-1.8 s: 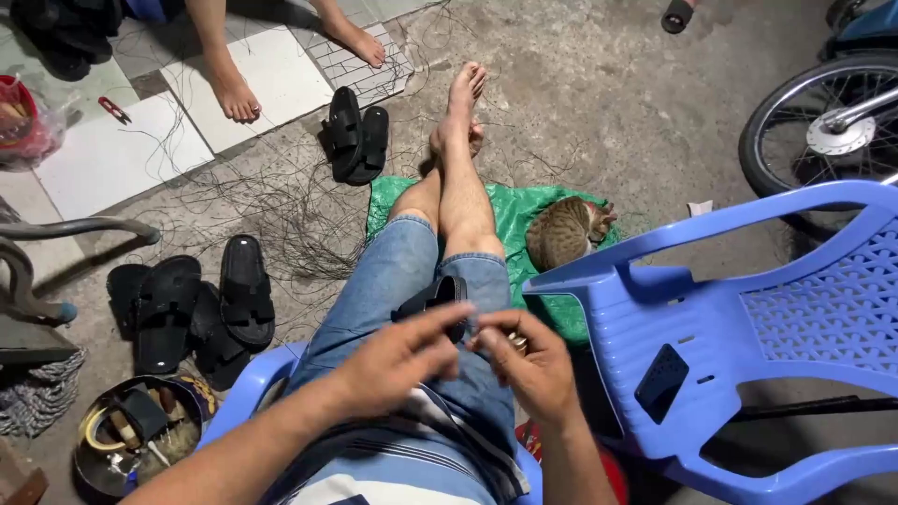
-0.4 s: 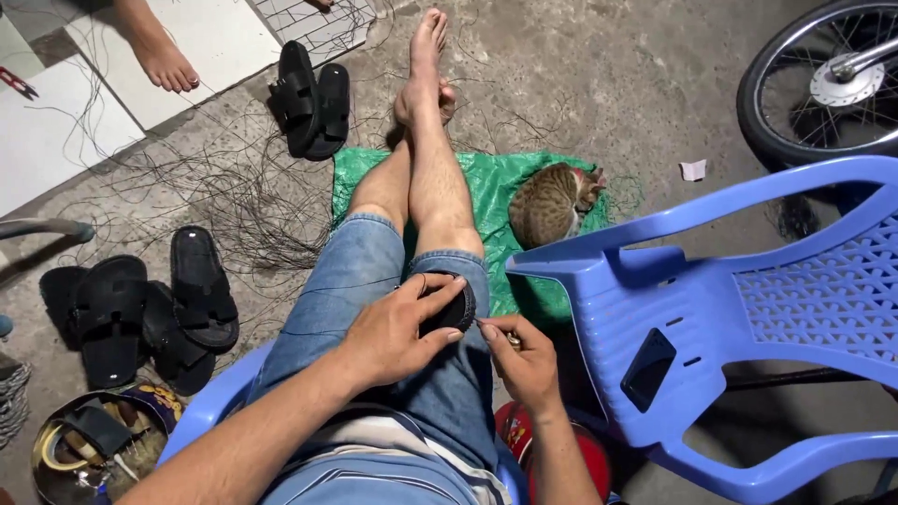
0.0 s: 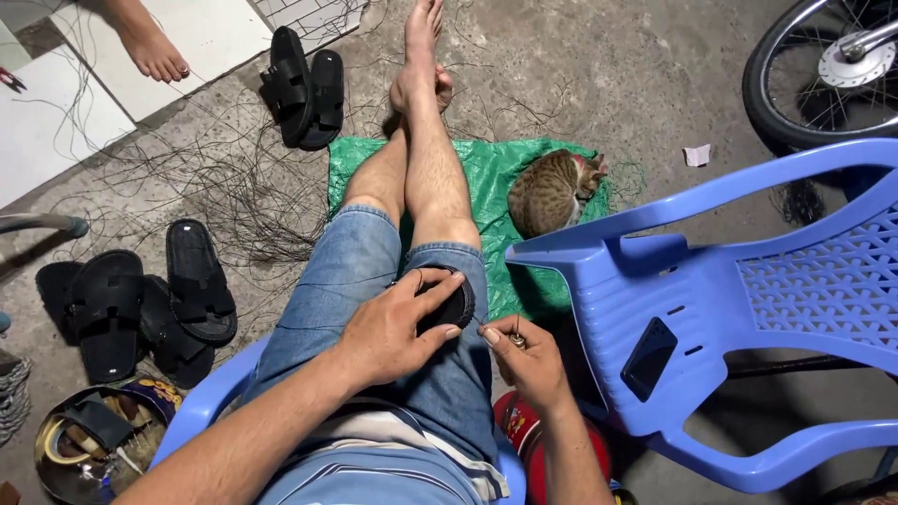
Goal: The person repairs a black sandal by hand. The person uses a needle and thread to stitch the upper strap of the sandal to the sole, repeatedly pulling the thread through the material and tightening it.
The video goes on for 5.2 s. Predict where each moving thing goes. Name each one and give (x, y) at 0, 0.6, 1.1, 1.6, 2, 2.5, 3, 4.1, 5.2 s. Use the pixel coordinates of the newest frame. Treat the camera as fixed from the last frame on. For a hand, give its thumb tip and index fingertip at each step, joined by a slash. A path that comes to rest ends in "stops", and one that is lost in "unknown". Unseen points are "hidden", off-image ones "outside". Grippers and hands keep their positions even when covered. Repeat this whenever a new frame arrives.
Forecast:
black slide sandal: (446, 299) (446, 296) (447, 297) (444, 297) (446, 295) (445, 297) hidden (405, 319) (405, 319)
stitching awl needle: (509, 337) (481, 315) (478, 312) (494, 316) (492, 313) (491, 318) (456, 355) (443, 344) hidden
black sewing thread: (476, 321) (342, 285) (342, 285) (342, 285) (342, 285) hidden hidden (423, 328) hidden
left hand: (453, 333)/(461, 275) (452, 331)/(461, 274) (459, 329)/(463, 278) (475, 333)/(481, 280) (476, 331)/(479, 277) (476, 334)/(480, 278) (410, 375)/(427, 350) (390, 378)/(399, 376) (382, 335)/(420, 283)
right hand: (489, 334)/(485, 339) (507, 342)/(480, 313) (507, 335)/(477, 314) (520, 337)/(498, 314) (512, 329)/(495, 310) (498, 324)/(488, 310) (418, 391)/(396, 306) (459, 321)/(493, 348) (772, 296)/(746, 250)

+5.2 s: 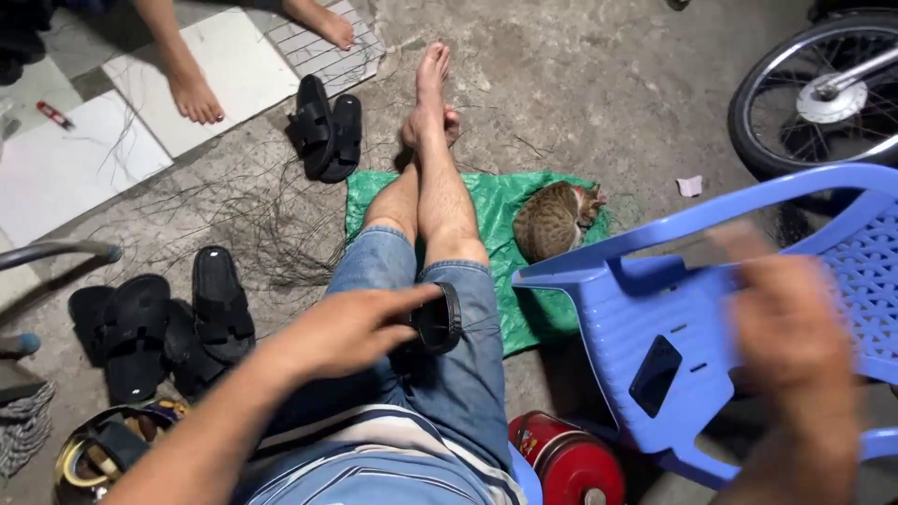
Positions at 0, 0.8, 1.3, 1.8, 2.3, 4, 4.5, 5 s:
black sewing thread: hidden (525, 267) (475, 224) (520, 211) (368, 141) (450, 132) (457, 127) (402, 236)
left hand: (408, 337)/(441, 290) (496, 284)/(500, 277) (453, 257)/(457, 258) (435, 256)/(482, 232) (268, 179)/(279, 219) (167, 22)/(196, 62) (127, 23)/(156, 62) (146, 59)/(176, 90)
right hand: (758, 295)/(731, 255) (599, 304)/(562, 239) (570, 275)/(563, 235) (641, 231)/(613, 135) unknown

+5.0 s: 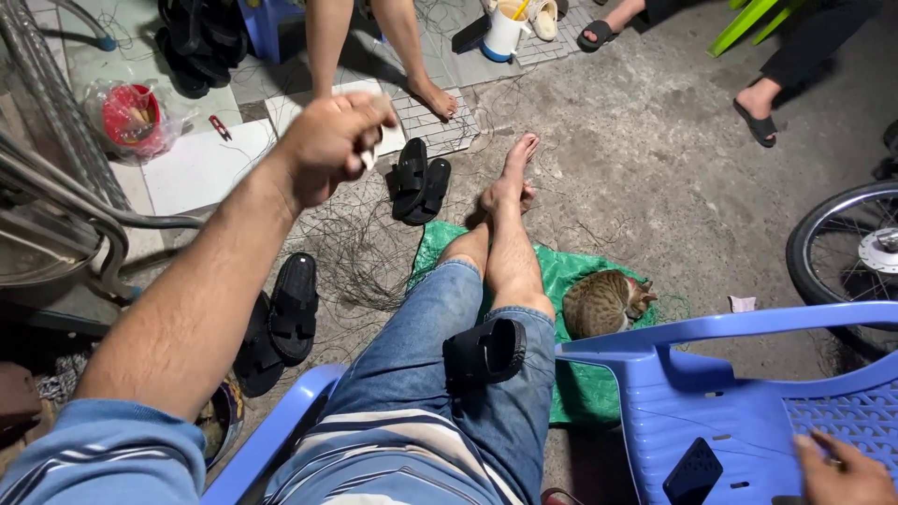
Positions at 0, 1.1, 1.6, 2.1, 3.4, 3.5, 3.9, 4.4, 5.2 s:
black slide sandal: (484, 353) (505, 348) (498, 350) (493, 352) (493, 352) (493, 352) (495, 353) (498, 354) (497, 345)
stitching awl needle: hidden hidden hidden hidden hidden hidden (510, 338) (543, 349) (539, 368)
black sewing thread: (484, 274) (651, 392) (677, 446) hidden (503, 311) (510, 300) (451, 316) (427, 324) (420, 335)
left hand: (383, 103)/(392, 125) (515, 360)/(549, 303) (556, 406)/(582, 362) (492, 272)/(499, 239) (487, 321)/(496, 287) (458, 271)/(485, 260) (492, 296)/(506, 266) (516, 388)/(526, 347) (515, 372)/(520, 370)
right hand: (797, 435)/(817, 434) outside outside unknown

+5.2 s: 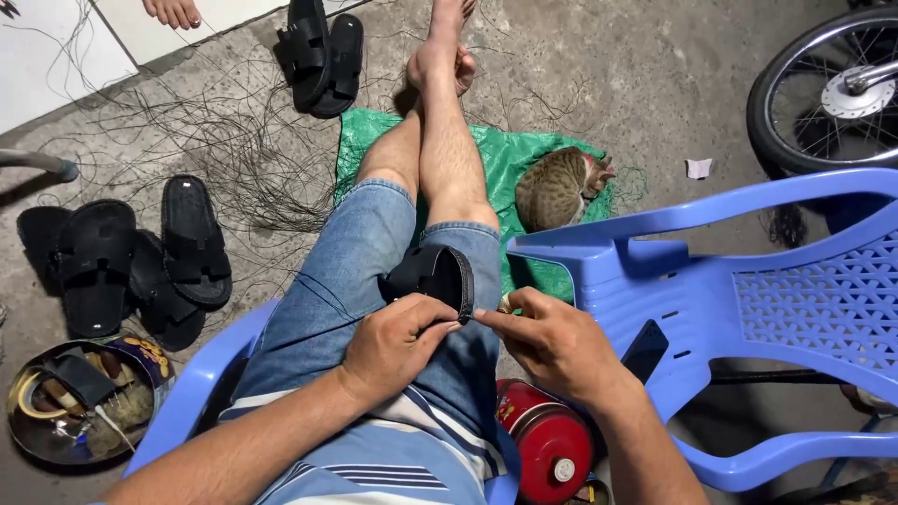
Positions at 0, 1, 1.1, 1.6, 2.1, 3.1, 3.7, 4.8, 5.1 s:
black slide sandal: (432, 281) (435, 281) (435, 281) (435, 278) (439, 284) (437, 280) (427, 286) (415, 291) (415, 291)
stitching awl needle: (480, 316) (479, 313) (479, 313) (477, 312) (473, 311) (505, 328) (501, 327) (493, 326) (491, 326)
black sewing thread: (326, 297) (329, 297) (329, 297) (333, 294) (413, 317) (471, 320) (466, 321) (464, 321) (456, 332)
left hand: (452, 323)/(457, 319) (457, 321)/(463, 318) (457, 321)/(463, 319) (465, 323)/(469, 319) (399, 333)/(397, 332) (429, 309)/(455, 285) (421, 330)/(436, 288) (392, 336)/(404, 329) (399, 380)/(417, 388)
right hand: (502, 328)/(481, 318) (510, 331)/(480, 316) (511, 332)/(479, 315) (500, 328)/(480, 317) (493, 332)/(477, 322) (492, 341)/(490, 306) (477, 328)/(476, 344) (492, 343)/(491, 302) (471, 321)/(467, 315)

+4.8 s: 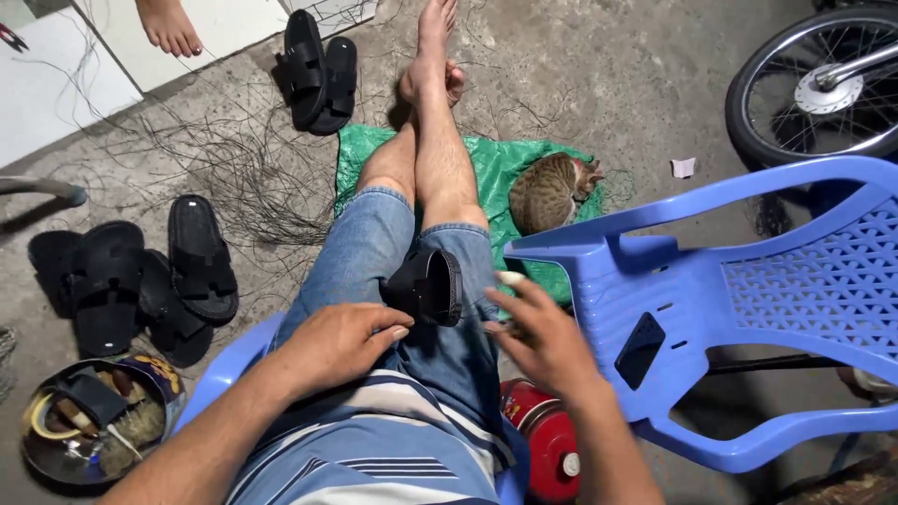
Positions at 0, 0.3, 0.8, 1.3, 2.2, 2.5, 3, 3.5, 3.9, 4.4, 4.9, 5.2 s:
stitching awl needle: (498, 316) (496, 316) (476, 323) (486, 315) (504, 321) (488, 319) (462, 315) (473, 316) (465, 312) (471, 314) (499, 328) (498, 328)
black sewing thread: (470, 313) (464, 320) (449, 322) (441, 309) (475, 326) (385, 304) (332, 310) (338, 307) (421, 320) (454, 309) (469, 323) (466, 324)
left hand: (403, 329)/(413, 323) (416, 363)/(432, 370) (414, 342)/(432, 349) (424, 346)/(437, 340) (452, 334)/(458, 321) (141, 230)/(126, 212) (444, 327)/(445, 320) (461, 325)/(464, 323) (418, 329)/(418, 328) (447, 320)/(462, 301) (435, 313)/(466, 300) (427, 336)/(443, 285)
right hand: (498, 333)/(494, 294) (477, 313)/(473, 307) (463, 326)/(461, 316) (470, 316)/(469, 313) (498, 325)/(493, 311) (594, 298)/(573, 262) (490, 329)/(463, 318) (495, 334)/(473, 317) (491, 331)/(472, 323) (489, 343)/(469, 323) (491, 339)/(485, 315) (484, 329)/(482, 329)

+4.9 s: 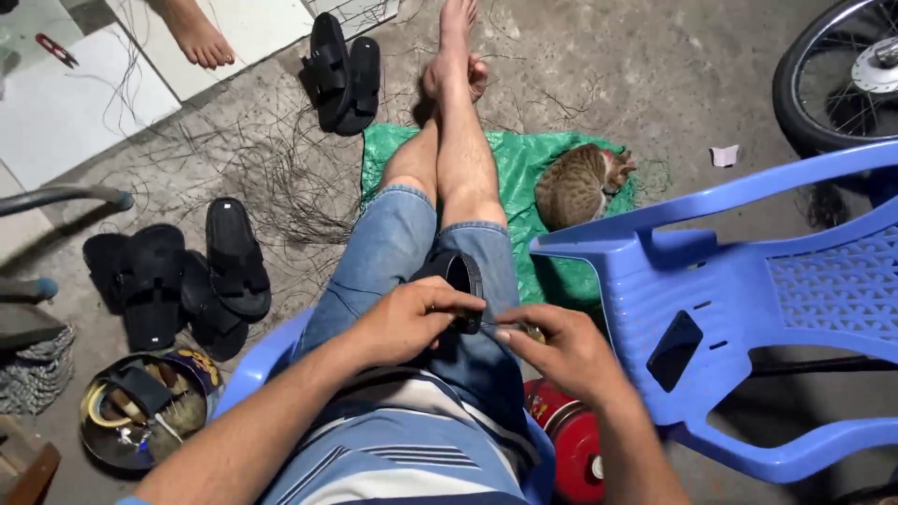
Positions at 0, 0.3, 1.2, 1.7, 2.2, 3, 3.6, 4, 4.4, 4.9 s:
stitching awl needle: (516, 327) (515, 327) (508, 321) (504, 318) (516, 318) (495, 314) (478, 310) (488, 310) stops
black sewing thread: (485, 321) (483, 323) (487, 322) (473, 324) (477, 323) (419, 293) (352, 295) (356, 296) (455, 319) (469, 302)
left hand: (451, 312)/(482, 298) (443, 335)/(459, 283) (431, 324)/(446, 316) (421, 377)/(437, 388) (453, 344)/(460, 302) (216, 212)/(218, 213) (464, 329)/(465, 313) (479, 323)/(483, 318) (442, 326)/(444, 324) (460, 313)/(471, 294)

